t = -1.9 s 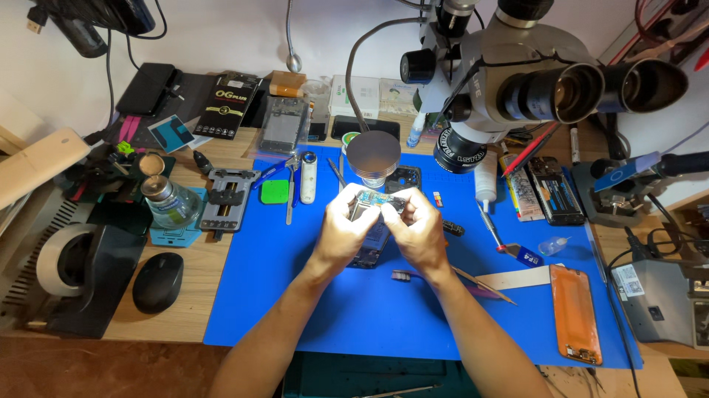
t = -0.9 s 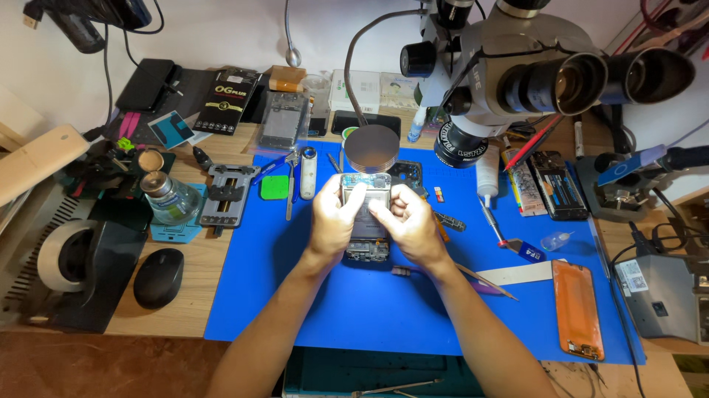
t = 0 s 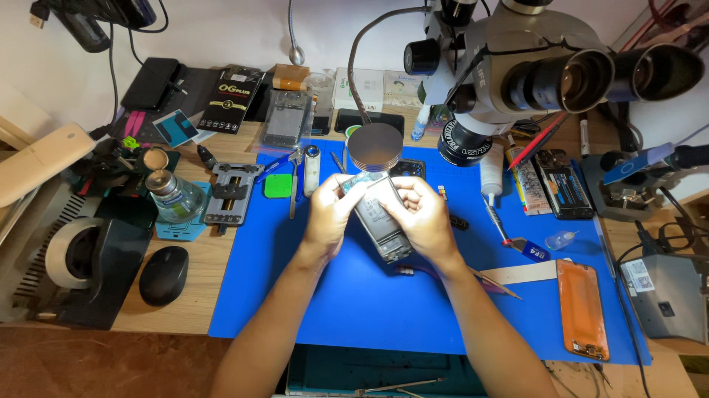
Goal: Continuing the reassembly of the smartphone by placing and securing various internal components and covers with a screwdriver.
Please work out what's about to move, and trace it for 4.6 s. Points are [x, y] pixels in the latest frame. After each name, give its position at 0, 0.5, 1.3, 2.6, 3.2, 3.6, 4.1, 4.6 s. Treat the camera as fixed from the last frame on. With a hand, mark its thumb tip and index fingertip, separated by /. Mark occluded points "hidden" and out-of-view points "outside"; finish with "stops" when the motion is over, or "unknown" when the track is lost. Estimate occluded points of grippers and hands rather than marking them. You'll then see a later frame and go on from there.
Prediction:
open smartphone chassis with battery: [382, 218] [392, 209] [392, 210] [391, 213] [381, 219] [368, 238] [362, 244] [367, 250]
left hand: [365, 183]/[362, 178] [370, 192]/[369, 185] [375, 196]/[372, 188] [372, 192]/[373, 181] [361, 184]/[365, 177] [382, 214]/[385, 206] [376, 222]/[382, 214] [375, 229]/[385, 221]
right hand: [384, 196]/[389, 182] [389, 200]/[390, 179] [390, 203]/[388, 184] [389, 203]/[387, 182] [383, 206]/[384, 195] [392, 197]/[397, 176] [390, 213]/[389, 183] [390, 214]/[386, 187]

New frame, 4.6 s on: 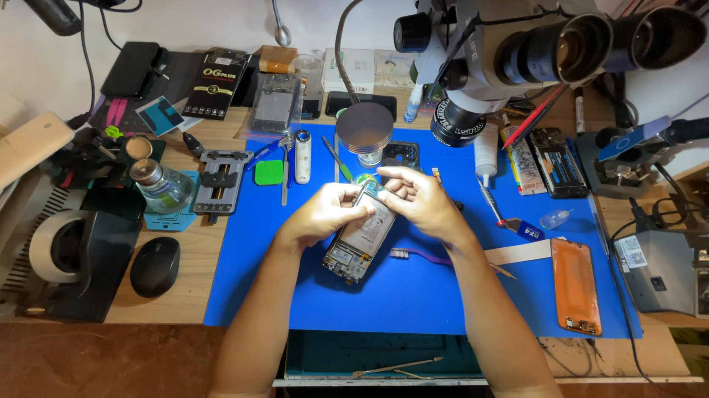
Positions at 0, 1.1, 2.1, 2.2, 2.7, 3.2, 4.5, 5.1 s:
open smartphone chassis with battery: [361, 233] [323, 166] [353, 187] [349, 185] [368, 208] stops
motherboard with orange flex cables: hidden [408, 178] [405, 182] [412, 190] [391, 160] [387, 166] [383, 178] [383, 179]
left hand: [369, 212]/[379, 204] [322, 154]/[314, 140] [354, 177]/[353, 157] [355, 175]/[354, 153] [381, 197]/[385, 178] [376, 195]/[383, 176] [377, 199]/[379, 175] [375, 199]/[377, 173]
right hand: [384, 197]/[379, 169] [419, 170]/[416, 171] [420, 175]/[419, 164] [426, 181]/[421, 166] [414, 163]/[419, 145] [410, 165]/[412, 152] [405, 174]/[403, 163] [406, 176]/[403, 165]

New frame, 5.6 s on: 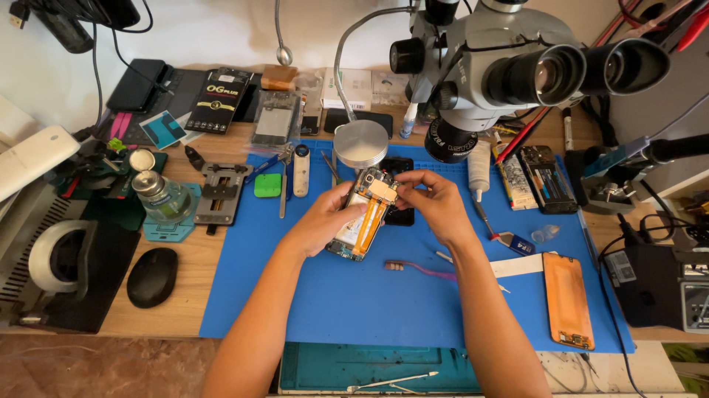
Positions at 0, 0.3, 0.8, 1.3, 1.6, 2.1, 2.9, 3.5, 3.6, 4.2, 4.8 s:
open smartphone chassis with battery: [362, 217] [362, 217] [363, 217] [364, 207] [363, 207] [371, 214] stops
motherboard with orange flex cables: [380, 192] [379, 192] [377, 190] [369, 178] [369, 176] [379, 185] [391, 183] [387, 184] [386, 183] [383, 186] [380, 187]
left hand: [374, 213]/[376, 187] [373, 215]/[378, 190] [373, 214]/[383, 191] [372, 199]/[374, 178] [365, 195]/[365, 171] [376, 207]/[383, 180] [388, 216]/[390, 184] [368, 196]/[383, 181] [366, 196]/[381, 182] [361, 190]/[376, 185] [356, 190]/[372, 190]
right hand: [401, 190]/[398, 178] [400, 188]/[397, 178] [398, 186]/[399, 172] [377, 192]/[386, 187] [391, 193]/[392, 191] [398, 181]/[406, 158] [389, 186]/[398, 166] [389, 186]/[395, 161] [388, 183]/[395, 158] [386, 187]/[391, 164] [385, 189]/[390, 165]

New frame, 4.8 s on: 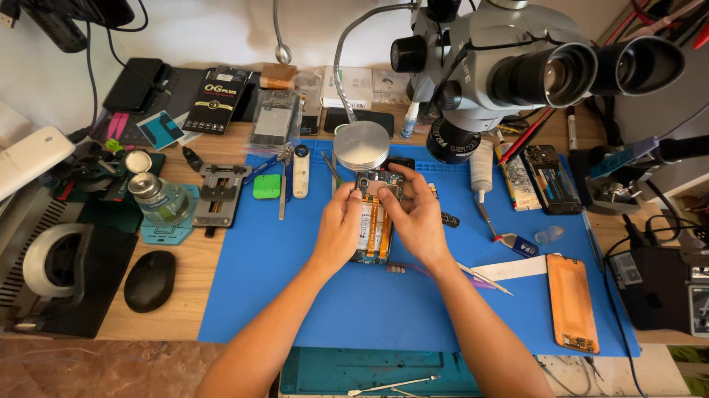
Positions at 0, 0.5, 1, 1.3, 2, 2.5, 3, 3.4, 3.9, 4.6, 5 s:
open smartphone chassis with battery: [374, 218] [379, 216] [384, 215] [385, 213] [375, 280] [380, 299] [373, 302] [377, 302] [367, 295] [374, 301] [378, 307]
motherboard with orange flex cables: [380, 189] [385, 188] [390, 189] [387, 185] [377, 247] [385, 262] [375, 266] [378, 266] [361, 259] [371, 266] [377, 271]
left hand: [355, 193]/[371, 192] [361, 200]/[375, 190] [375, 214]/[376, 185] [373, 201]/[377, 174] [382, 277]/[369, 237] [387, 284]/[379, 249] [375, 277]/[371, 264] [380, 277]/[375, 269] [366, 267]/[356, 266] [374, 283]/[364, 285] [379, 287]/[371, 284]
right hand: [385, 192]/[390, 167] [378, 194]/[393, 163] [383, 199]/[398, 163] [406, 184]/[404, 160] [400, 263]/[403, 226] [392, 274]/[399, 235] [400, 253]/[390, 235] [401, 253]/[396, 235] [405, 278]/[399, 265] [404, 281]/[406, 270] [406, 275]/[405, 270]

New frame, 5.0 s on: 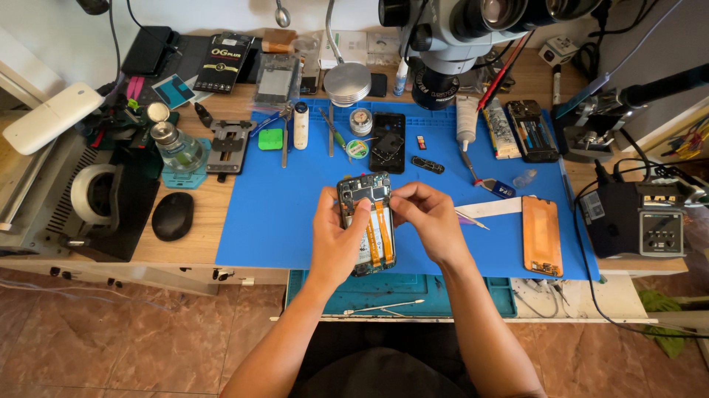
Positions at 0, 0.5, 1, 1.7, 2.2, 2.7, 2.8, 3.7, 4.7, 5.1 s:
open smartphone chassis with battery: [367, 223] [366, 226] [333, 215] [298, 218] [326, 226] [325, 230] [323, 230] [325, 231] [338, 220] [353, 224]
motherboard with orange flex cables: [366, 193] [359, 198] [321, 189] [284, 193] [315, 200] [313, 204] [311, 205] [314, 204] [327, 195] [342, 197]
curved metal tweezers: [285, 143] [285, 143] [285, 143] [285, 143] [285, 143] [285, 143] [285, 143] [275, 155] [427, 181] [429, 200]
left hand: [366, 203]/[359, 200] [386, 197]/[373, 195] [343, 182]/[341, 177] [299, 187]/[302, 182] [329, 194]/[332, 192] [329, 198]/[335, 198] [325, 197]/[332, 195] [327, 199]/[334, 194] [352, 191]/[352, 184] [377, 191]/[377, 195]
right hand: [391, 201]/[391, 197] [382, 200]/[379, 196] [445, 186]/[447, 193] [408, 194]/[409, 196] [348, 159]/[345, 146] [288, 159]/[282, 154] [285, 161]/[283, 157] [280, 154]/[274, 155] [413, 177]/[407, 169] [413, 200]/[405, 195]

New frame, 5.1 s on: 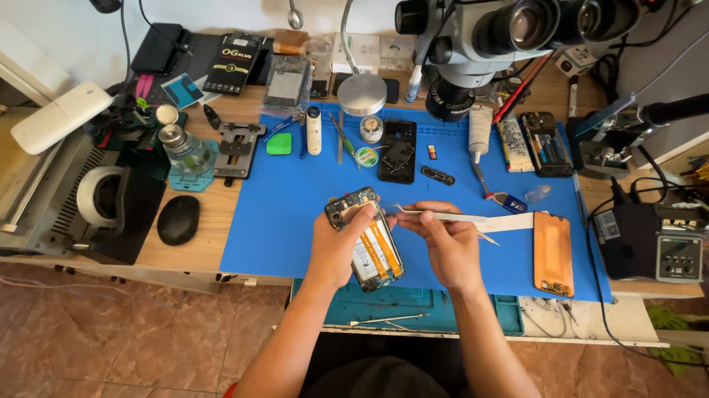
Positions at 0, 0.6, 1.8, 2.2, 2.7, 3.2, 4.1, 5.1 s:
open smartphone chassis with battery: [364, 239] [371, 240] [383, 235] [377, 243] [375, 235] stops
motherboard with orange flex cables: [354, 210] [362, 211] [366, 215] [358, 225] [356, 217] stops
curved metal tweezers: [443, 216] [441, 216] [433, 224] [421, 221] [433, 209] [429, 215] [419, 212] [423, 211]
left hand: [391, 206]/[390, 209] [395, 206]/[395, 218] [357, 211]/[366, 206] [367, 219]/[366, 220] [363, 213]/[365, 214] [361, 212]/[365, 215] [363, 211]/[364, 212] [367, 214]/[371, 215]
right hand: [425, 214]/[418, 208] [420, 215]/[414, 206] [401, 230]/[417, 215] [396, 236]/[404, 216] [428, 202]/[415, 187] [415, 209]/[407, 198] [403, 210]/[399, 202] [404, 208]/[400, 204]

